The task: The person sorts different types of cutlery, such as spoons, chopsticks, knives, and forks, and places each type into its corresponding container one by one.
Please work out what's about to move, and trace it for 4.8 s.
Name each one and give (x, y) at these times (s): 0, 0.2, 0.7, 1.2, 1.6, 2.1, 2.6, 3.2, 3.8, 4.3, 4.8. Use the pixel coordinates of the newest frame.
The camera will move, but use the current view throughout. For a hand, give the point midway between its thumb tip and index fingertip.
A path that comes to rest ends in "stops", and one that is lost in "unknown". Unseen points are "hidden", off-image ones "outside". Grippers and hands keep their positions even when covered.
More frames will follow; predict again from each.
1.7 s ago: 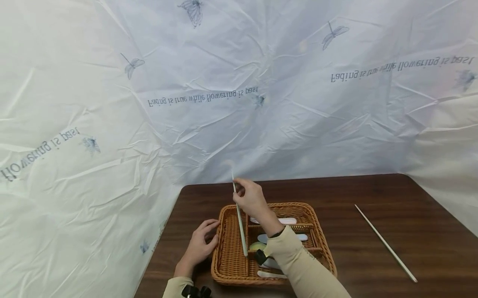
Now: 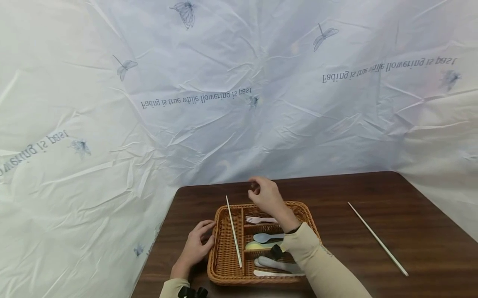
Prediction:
white chopstick: (378, 239) (378, 239) (378, 239) (378, 239) (378, 239) hidden hidden (376, 238) (374, 237) (362, 227) (346, 215)
right hand: (249, 188) (256, 186) (271, 184) (290, 185) (306, 188) (325, 192) (344, 200) (358, 211) (360, 214) (351, 206) (337, 194)

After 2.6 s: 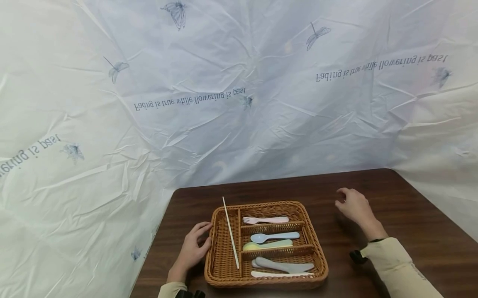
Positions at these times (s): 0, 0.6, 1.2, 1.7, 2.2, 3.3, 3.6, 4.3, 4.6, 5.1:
white chopstick: hidden (372, 235) (370, 234) (357, 225) (341, 214) (306, 205) (287, 201) (259, 202) (250, 205) (239, 209)
right hand: (340, 198) (354, 209) (356, 212) (347, 204) (333, 192) (297, 178) (278, 175) (250, 176) (242, 177) (231, 180)

